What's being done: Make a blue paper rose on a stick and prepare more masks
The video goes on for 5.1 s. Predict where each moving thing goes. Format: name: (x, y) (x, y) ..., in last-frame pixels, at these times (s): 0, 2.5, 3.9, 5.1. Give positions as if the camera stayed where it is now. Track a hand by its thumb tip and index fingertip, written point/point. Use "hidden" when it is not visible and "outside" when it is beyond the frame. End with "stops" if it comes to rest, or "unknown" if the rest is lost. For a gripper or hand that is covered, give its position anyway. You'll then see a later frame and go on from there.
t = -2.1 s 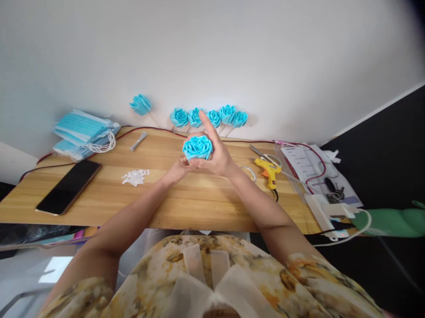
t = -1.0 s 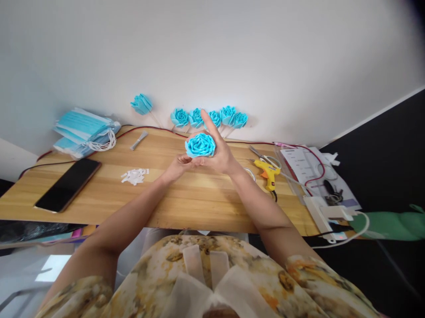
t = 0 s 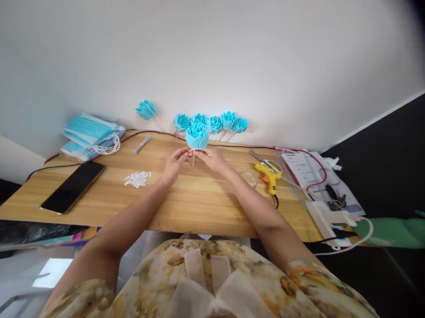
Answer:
blue rose on a stick: (197, 135) (193, 154) (197, 155) (199, 152)
left hand: (190, 152)/(191, 150) (202, 168)/(193, 167) (200, 164)/(195, 162) (199, 164)/(197, 166)
right hand: (193, 152)/(189, 155) (188, 180)/(193, 120) (191, 175)/(191, 122) (197, 180)/(192, 121)

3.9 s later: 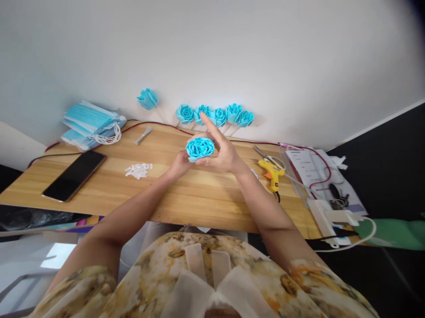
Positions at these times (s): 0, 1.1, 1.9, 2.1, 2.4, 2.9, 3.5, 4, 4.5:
right hand: (193, 168)/(195, 113) (200, 173)/(196, 111) (195, 170)/(187, 133) (198, 177)/(185, 122) (194, 169)/(188, 120) (195, 168)/(188, 132) (193, 163)/(187, 128) (200, 175)/(185, 122) (193, 165)/(189, 123)

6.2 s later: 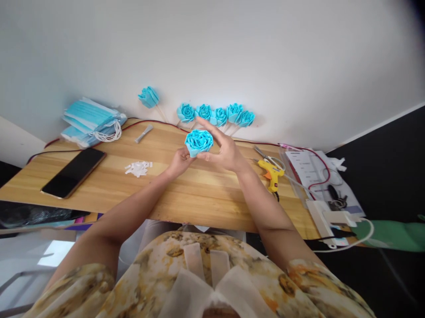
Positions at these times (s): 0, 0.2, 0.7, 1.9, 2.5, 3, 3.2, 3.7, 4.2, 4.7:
left hand: (202, 155)/(199, 155) (203, 155)/(201, 156) (200, 152)/(199, 156) (187, 143)/(190, 127) (199, 159)/(198, 137) (197, 160)/(196, 140) (197, 160)/(197, 143) (197, 153)/(195, 141) (194, 152)/(193, 135) (196, 152)/(195, 139)
right hand: (195, 159)/(191, 119) (197, 151)/(199, 112) (199, 152)/(198, 113) (195, 147)/(196, 124) (189, 164)/(191, 118) (188, 163)/(184, 129) (189, 161)/(184, 135) (194, 159)/(189, 122) (196, 151)/(191, 127) (195, 153)/(188, 134)

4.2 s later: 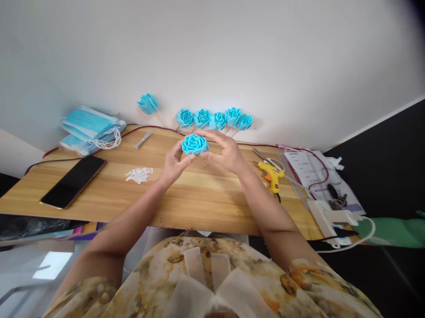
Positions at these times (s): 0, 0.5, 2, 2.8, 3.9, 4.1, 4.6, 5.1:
blue rose on a stick: (195, 145) (194, 150) (201, 156) (205, 144) (167, 100) stops
left hand: (195, 157)/(194, 140) (197, 156)/(195, 144) (203, 164)/(200, 164) (203, 160)/(200, 164) (166, 119)/(167, 116) stops
right hand: (197, 156)/(191, 133) (196, 158)/(189, 139) (200, 164)/(195, 167) (198, 167)/(195, 167) stops

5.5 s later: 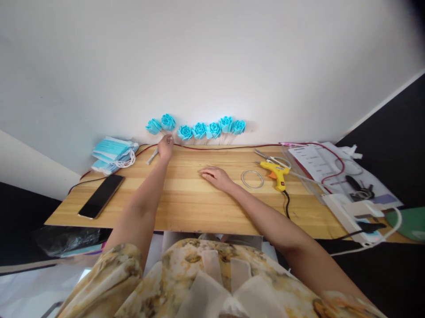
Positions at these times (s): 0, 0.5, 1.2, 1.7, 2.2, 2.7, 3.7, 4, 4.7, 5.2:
left hand: (171, 140)/(171, 136) (162, 133)/(161, 127) (172, 123)/(162, 109) (173, 122)/(165, 109) (180, 146)/(180, 136) (163, 142)/(160, 131) (176, 139)/(181, 134) (186, 141)/(192, 140) (180, 143)/(182, 140) (181, 138)/(184, 137)

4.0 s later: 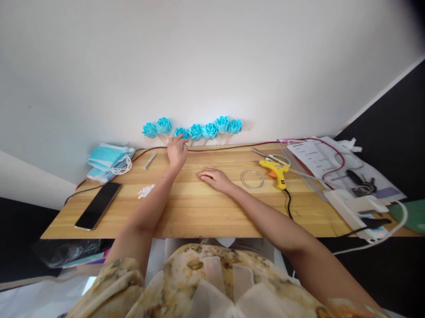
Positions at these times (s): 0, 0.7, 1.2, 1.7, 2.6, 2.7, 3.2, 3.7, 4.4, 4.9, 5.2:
blue rose on a stick: (235, 126) (235, 126) (235, 126) (235, 126) (235, 126) (235, 126) (235, 126) (240, 121) (243, 123) stops
left hand: (183, 144)/(189, 142) (178, 146)/(179, 142) (178, 140)/(180, 139) (182, 139)/(183, 140) (189, 145)/(191, 145) (191, 145)/(193, 146) (191, 146)/(194, 147) stops
right hand: (201, 177)/(197, 177) (200, 177)/(196, 177) (200, 177)/(196, 177) (201, 176)/(197, 177) (205, 170)/(201, 171) (216, 157)/(212, 160) (234, 139)/(232, 139) (233, 133)/(234, 136) (237, 134)/(239, 137) (224, 140)/(226, 142) (219, 139)/(221, 141)

